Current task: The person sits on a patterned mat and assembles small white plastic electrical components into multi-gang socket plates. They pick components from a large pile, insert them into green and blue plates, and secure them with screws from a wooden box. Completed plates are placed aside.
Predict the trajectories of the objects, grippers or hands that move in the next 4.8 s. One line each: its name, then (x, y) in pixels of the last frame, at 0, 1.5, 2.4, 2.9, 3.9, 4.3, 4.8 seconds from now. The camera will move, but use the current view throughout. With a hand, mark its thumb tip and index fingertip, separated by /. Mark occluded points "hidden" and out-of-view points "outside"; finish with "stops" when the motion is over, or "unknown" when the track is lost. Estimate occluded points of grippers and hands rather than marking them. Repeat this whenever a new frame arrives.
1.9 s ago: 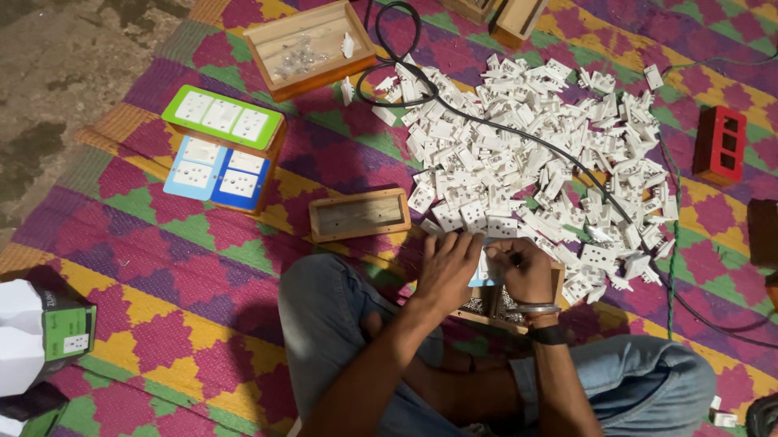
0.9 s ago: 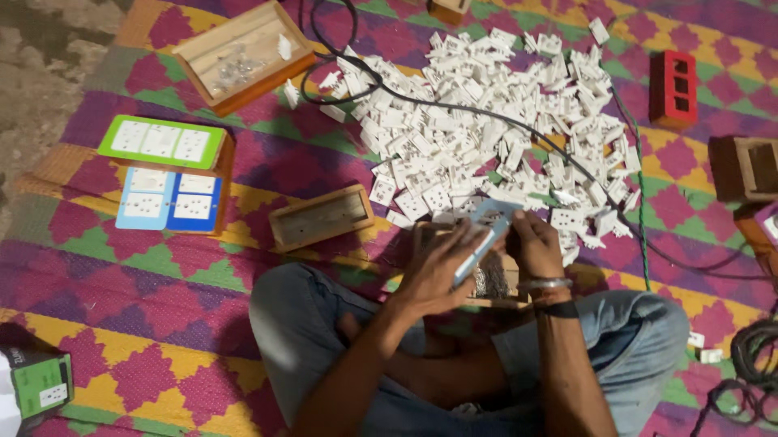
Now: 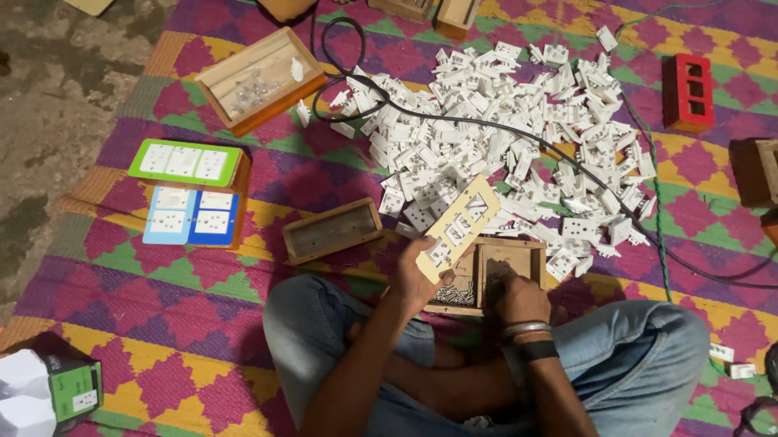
light blue socket plate with cream back: (458, 228) (470, 240) (464, 238) (452, 231) (456, 225) (466, 230) (474, 238)
left hand: (429, 239)/(454, 229) (443, 251)/(463, 245) (431, 246)/(456, 242) (424, 240)/(448, 232) (424, 239)/(442, 233) (438, 243)/(457, 239) (445, 249)/(458, 244)
right hand: (501, 282)/(502, 278) (488, 249)/(485, 245) (474, 248)/(483, 237) (474, 265)/(470, 249) (496, 292)/(500, 290) (493, 261)/(491, 257) (482, 258)/(477, 254)

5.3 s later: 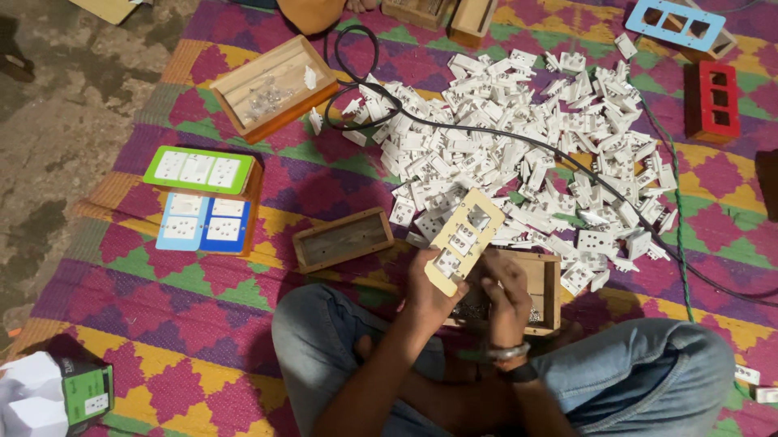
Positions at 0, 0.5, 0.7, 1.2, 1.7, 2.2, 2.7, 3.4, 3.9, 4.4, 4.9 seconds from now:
light blue socket plate with cream back: (463, 242) (469, 239) (479, 243) (489, 249) (498, 260) (495, 259) (498, 259) (490, 261) (486, 257) (499, 261) (498, 263)
left hand: (435, 250)/(453, 246) (443, 249)/(458, 246) (452, 254)/(463, 249) (467, 261)/(482, 259) (479, 275)/(492, 270) (478, 275)/(491, 252) (483, 281)/(498, 250) (473, 269)/(484, 247) (470, 264)/(480, 243) (480, 278)/(493, 254) (480, 281)/(493, 255)
right hand: (485, 291)/(482, 263) (516, 282)/(507, 276) (511, 299)/(510, 288) (521, 267)/(519, 261) (515, 261)/(511, 255) (508, 258)/(510, 254) (512, 257)/(513, 256) (525, 282)/(522, 272) (509, 296)/(511, 288) (514, 266)/(511, 258) (509, 265)/(508, 260)

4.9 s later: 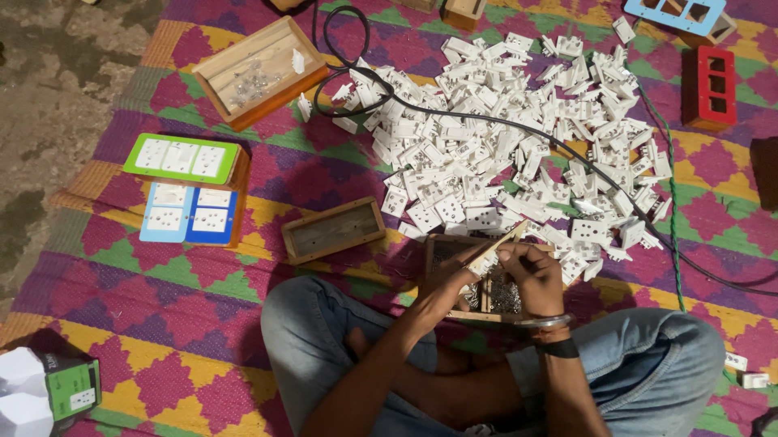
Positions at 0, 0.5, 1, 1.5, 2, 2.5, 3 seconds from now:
left hand: (473, 271)/(487, 244) (473, 269)/(486, 242) (475, 275)/(490, 248) (478, 277)/(493, 250) (458, 256)/(468, 249) (473, 264)/(475, 253) (475, 267)/(477, 257)
right hand: (503, 254)/(501, 250) (495, 255)/(502, 248) (509, 250)/(510, 255) (511, 253)/(522, 256) (503, 291)/(507, 283) (505, 264)/(504, 257) (494, 261)/(495, 253)

